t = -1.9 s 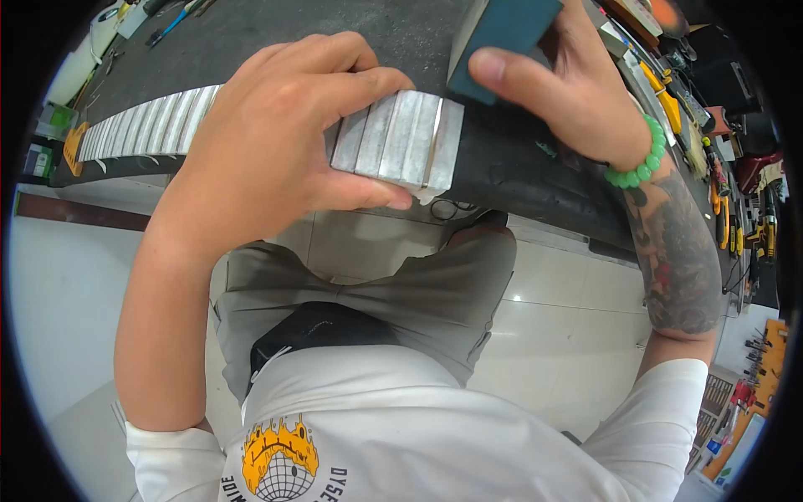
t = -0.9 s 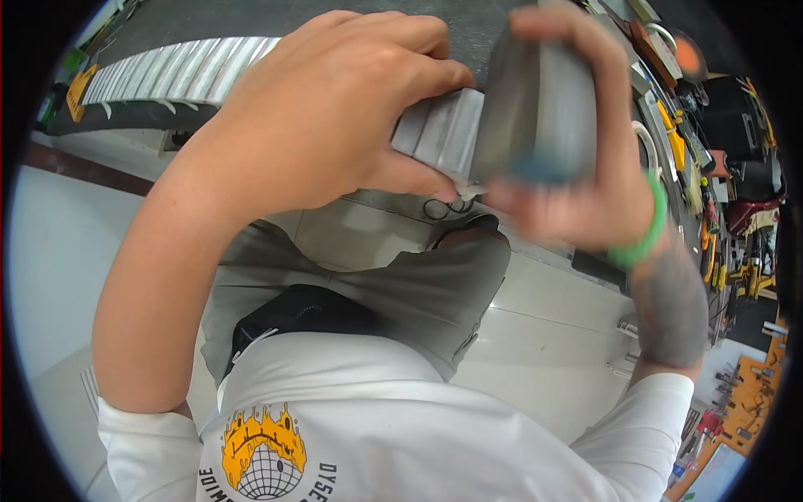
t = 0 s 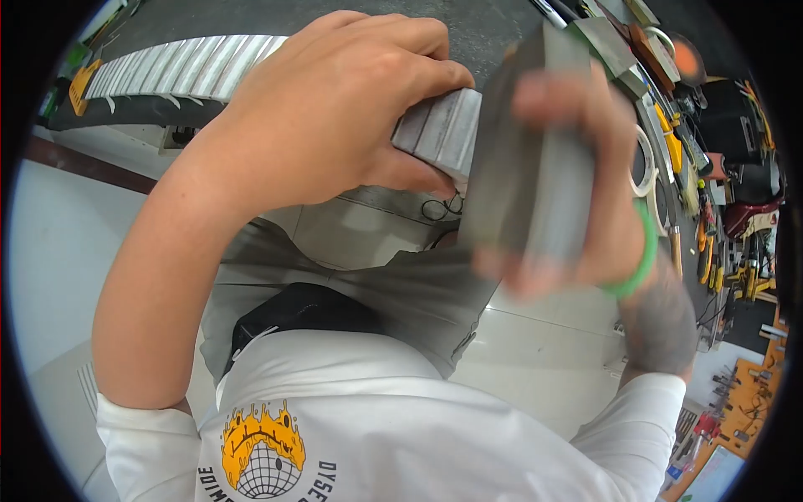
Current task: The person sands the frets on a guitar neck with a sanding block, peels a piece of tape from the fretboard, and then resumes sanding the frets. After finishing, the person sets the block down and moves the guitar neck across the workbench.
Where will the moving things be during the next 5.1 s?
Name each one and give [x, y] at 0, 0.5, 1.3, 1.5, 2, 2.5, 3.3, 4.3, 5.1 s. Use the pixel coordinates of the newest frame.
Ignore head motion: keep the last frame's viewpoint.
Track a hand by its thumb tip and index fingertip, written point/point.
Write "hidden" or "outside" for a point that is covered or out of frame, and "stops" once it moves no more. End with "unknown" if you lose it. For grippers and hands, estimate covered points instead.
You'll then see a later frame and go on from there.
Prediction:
guitar neck with taped fretboard: [238, 68] [249, 66] [452, 139] [450, 151] [452, 161] [454, 161] [440, 165] [465, 142] [243, 63]
blue and grey sanding block: [527, 157] [551, 72] [521, 113] [528, 71] [512, 132] [534, 75] [538, 88] [544, 63] [544, 175]
left hand: [421, 174]/[461, 72] [428, 189]/[462, 84] [428, 166]/[421, 93] [422, 164]/[407, 104] [423, 150]/[407, 107] [423, 142]/[410, 111] [415, 177]/[397, 130] [435, 158]/[426, 99] [454, 182]/[467, 85]
right hand: [482, 250]/[543, 51] [507, 113]/outside [497, 182]/[519, 3] [503, 155]/[535, 4] [491, 213]/[521, 23] [504, 153]/outside [511, 163]/outside [522, 103]/[557, 4] [491, 245]/[575, 51]

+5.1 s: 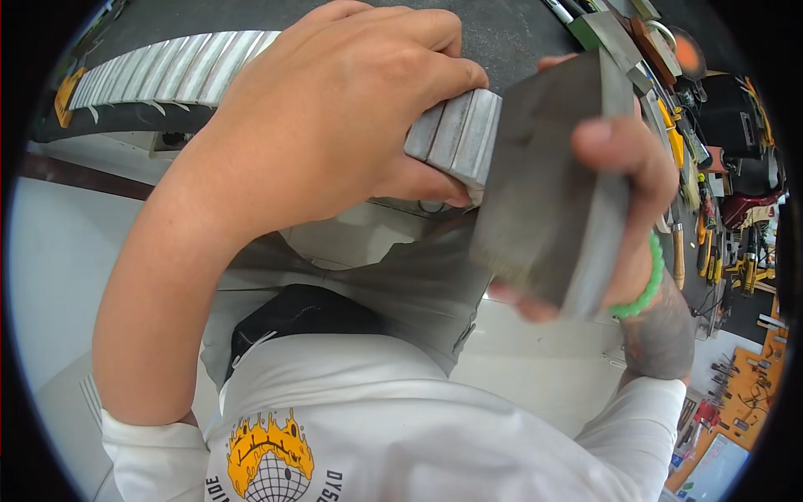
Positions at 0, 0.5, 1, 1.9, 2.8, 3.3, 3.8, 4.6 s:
guitar neck with taped fretboard: [232, 65] [214, 72] [217, 77] [211, 76] stops
blue and grey sanding block: [552, 182] [560, 71] [535, 166] [573, 81] [580, 123] [544, 172] [539, 52] [514, 188]
left hand: [456, 184]/[469, 82] [420, 174]/[456, 81] [420, 165]/[453, 78] [430, 193]/[459, 77] [417, 175]/[446, 93] [415, 158]/[450, 85] [423, 186]/[464, 76] [408, 183]/[436, 91]
right hand: [496, 249]/[588, 55] [512, 134]/outside [492, 182]/[538, 38] [527, 146]/[591, 12] [512, 189]/[606, 27] [491, 198]/[555, 30] [521, 82]/outside [479, 190]/[536, 166]

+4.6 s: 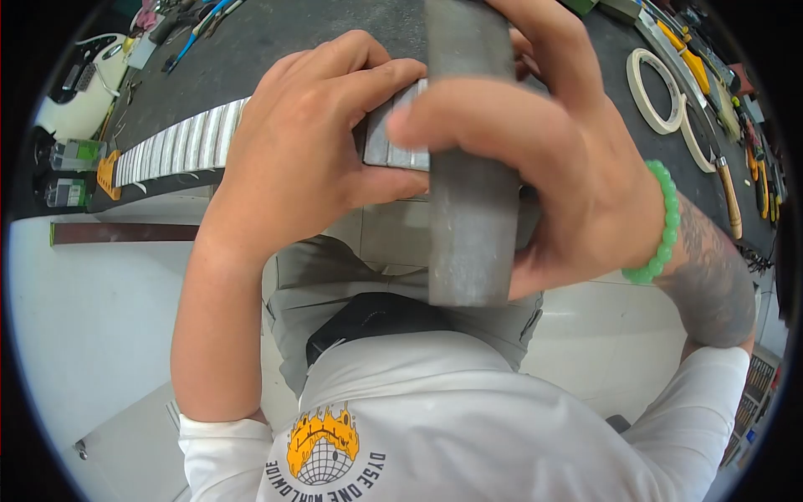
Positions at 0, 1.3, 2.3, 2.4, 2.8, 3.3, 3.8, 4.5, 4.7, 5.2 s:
guitar neck with taped fretboard: [222, 134] [219, 135] [212, 132] [210, 133] [212, 129] [275, 73] [259, 82] stops
blue and grey sanding block: [472, 163] [463, 175] [582, 42] [673, 108] [579, 289] [540, 273] [665, 86] [636, 78] stops
left hand: [405, 183]/[399, 92] [406, 177]/[397, 94] [423, 185]/[424, 76] [424, 186]/[423, 76] [429, 186]/[423, 75] [455, 117]/[430, 13] [328, 315]/[304, 264] [285, 265]/[268, 232] [291, 243]/[278, 212] [281, 228]/[272, 206]
right hand: [465, 172]/[424, 141] [462, 147]/[423, 48] unknown

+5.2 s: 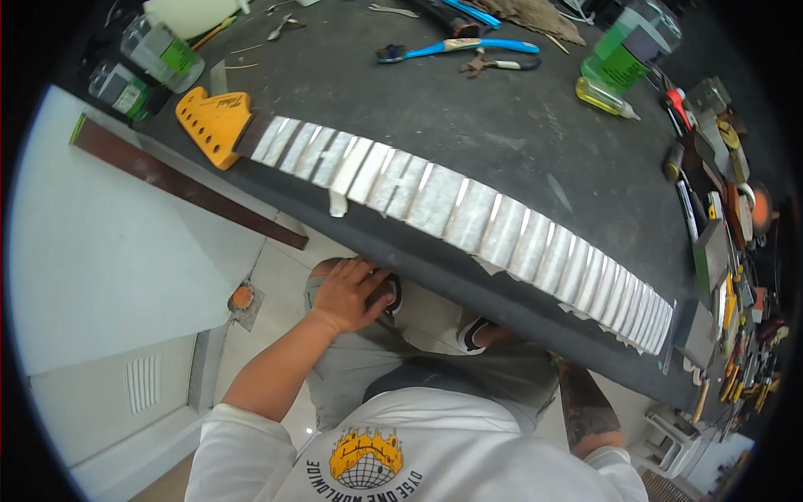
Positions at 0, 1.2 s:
left hand: [387, 297]/[386, 270] [300, 277]/[290, 268]
right hand: [552, 310]/[560, 297] [548, 417]/[567, 416]

